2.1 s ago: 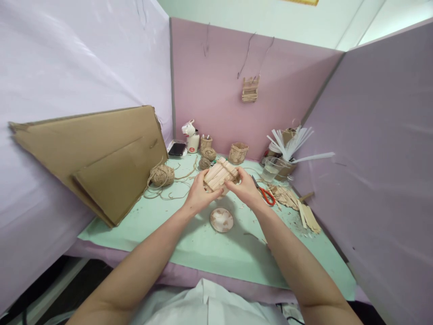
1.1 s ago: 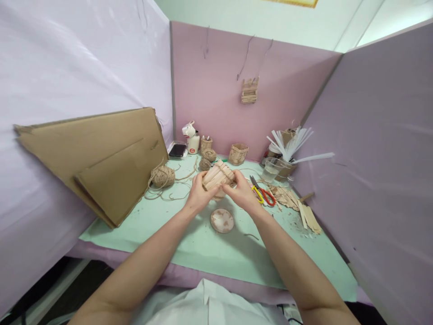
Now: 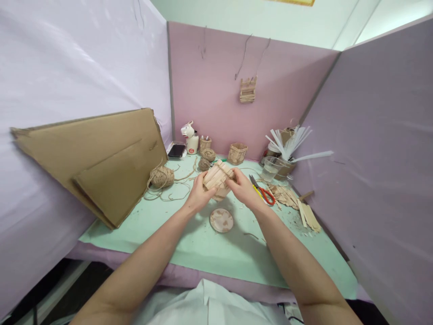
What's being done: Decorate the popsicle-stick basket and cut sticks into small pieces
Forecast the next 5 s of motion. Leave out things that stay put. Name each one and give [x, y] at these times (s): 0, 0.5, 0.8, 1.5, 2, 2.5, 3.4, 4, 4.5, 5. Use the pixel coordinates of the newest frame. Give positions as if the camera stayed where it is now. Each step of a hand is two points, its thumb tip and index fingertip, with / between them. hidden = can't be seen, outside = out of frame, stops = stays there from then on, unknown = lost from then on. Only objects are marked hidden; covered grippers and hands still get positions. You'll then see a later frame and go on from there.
left hand: [216, 188]/[209, 172] [214, 184]/[210, 172] [212, 183]/[212, 180] [211, 182]/[211, 179] [212, 182]/[204, 169] [215, 184]/[209, 172] [214, 187]/[208, 173] [215, 186]/[208, 173] [215, 185]/[209, 173] [220, 191]/[207, 168]

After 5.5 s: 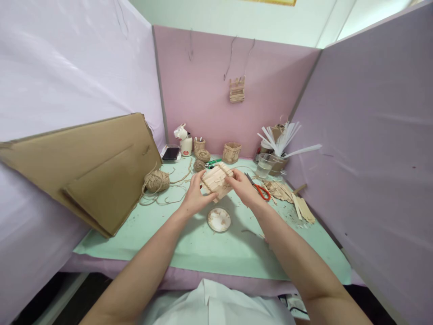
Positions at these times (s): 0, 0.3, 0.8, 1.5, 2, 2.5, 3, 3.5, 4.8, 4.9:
left hand: [216, 194]/[207, 171] [215, 194]/[205, 171] [212, 202]/[203, 178] [208, 196]/[209, 199] [218, 207]/[221, 209] [219, 212]/[223, 212] [219, 211]/[221, 213] [223, 207]/[224, 209] [217, 194]/[214, 196] [217, 194]/[214, 196]
right hand: [227, 177]/[224, 175] [226, 177]/[223, 175] [219, 185]/[217, 184] [227, 205]/[224, 207] [227, 207]/[224, 207] [229, 212]/[226, 212] [227, 220]/[226, 221] [225, 208]/[224, 209] [230, 217]/[229, 219] [230, 218]/[229, 220]

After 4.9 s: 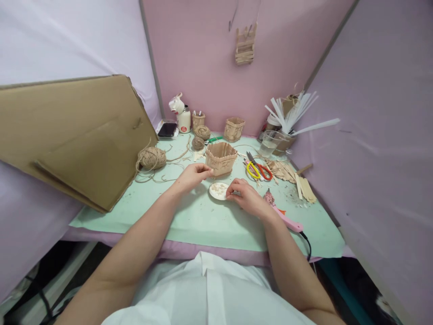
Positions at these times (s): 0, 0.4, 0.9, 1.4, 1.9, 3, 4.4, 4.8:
small cut wooden stick piece: hidden hidden hidden hidden [225, 181] [225, 175] [225, 175] [240, 170]
left hand: [215, 171]/[212, 174] [216, 174]/[214, 176] [214, 173]/[212, 176] [215, 174]/[212, 177] [220, 186]/[218, 189] [224, 177]/[222, 180] [224, 177]/[222, 180] [218, 181]/[218, 184]
right hand: [228, 196]/[227, 198] [229, 196]/[226, 196] [219, 192]/[217, 195] [222, 189]/[219, 192] [227, 180]/[224, 183] [226, 173]/[225, 175] [227, 173]/[227, 175] [241, 167]/[240, 169]

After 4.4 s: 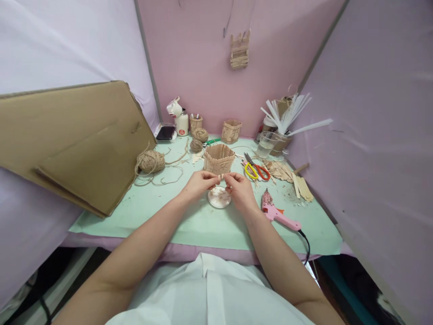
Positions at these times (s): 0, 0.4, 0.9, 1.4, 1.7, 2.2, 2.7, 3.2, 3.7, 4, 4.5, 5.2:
small cut wooden stick piece: [223, 176] [238, 171] [238, 170] [236, 170] [236, 171] [234, 172] [227, 175] [223, 176] stops
left hand: [222, 178]/[220, 182] [216, 183]/[217, 186] [218, 188]/[221, 190] [220, 188]/[222, 190] [216, 177]/[216, 176] [217, 173]/[215, 173] [222, 176]/[216, 169] [225, 177]/[217, 170] [224, 177]/[216, 170] [224, 180]/[217, 170] [226, 180]/[223, 183] [225, 177]/[221, 183]
right hand: [225, 174]/[225, 176] [238, 169]/[238, 171] [239, 169]/[238, 171] [237, 169]/[236, 173] [237, 169]/[236, 172] [235, 170]/[234, 173] [227, 175]/[227, 178] [225, 176]/[224, 179] stops

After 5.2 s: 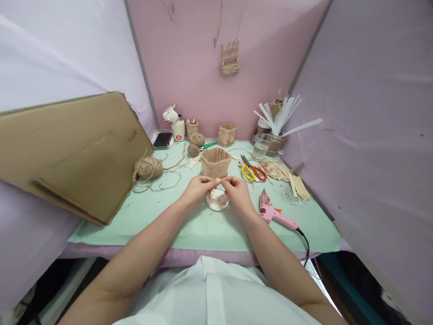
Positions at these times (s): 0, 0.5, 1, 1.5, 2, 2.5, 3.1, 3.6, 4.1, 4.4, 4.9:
pink hot glue gun: [273, 214] [273, 214] [273, 214] [273, 214] [273, 214] [273, 214] [273, 214] [273, 214] [271, 211] [271, 211] [261, 184]
small cut wooden stick piece: [221, 181] [220, 181] [219, 181] [220, 180] [220, 180] [220, 181] [226, 181] [232, 196] [238, 212] stops
right hand: [222, 180]/[221, 183] [221, 181]/[219, 183] [221, 182]/[219, 184] [221, 179]/[219, 181] [221, 180]/[220, 183] [221, 180]/[220, 183] [228, 181]/[228, 185] [244, 209]/[241, 216] [271, 200]/[270, 198] [272, 217]/[274, 211] [260, 191]/[252, 189]

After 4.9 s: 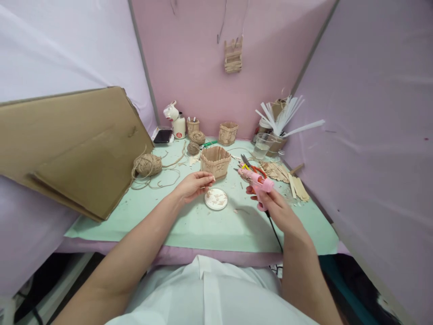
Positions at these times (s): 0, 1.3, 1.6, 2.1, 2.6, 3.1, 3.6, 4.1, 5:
pink hot glue gun: [260, 184] [242, 188] [242, 188] [242, 188] [256, 191] [266, 204] stops
small cut wooden stick piece: [236, 211] [236, 211] [236, 211] [236, 211] [236, 211] [236, 211] [227, 195] [218, 179] [217, 180]
right hand: [259, 191]/[251, 189] [247, 189]/[236, 201] [247, 189]/[237, 201] [246, 190]/[237, 202] [255, 196]/[254, 194] [250, 203]/[245, 205] [241, 209]/[238, 216] [221, 178]/[219, 178] [219, 180]/[217, 180]

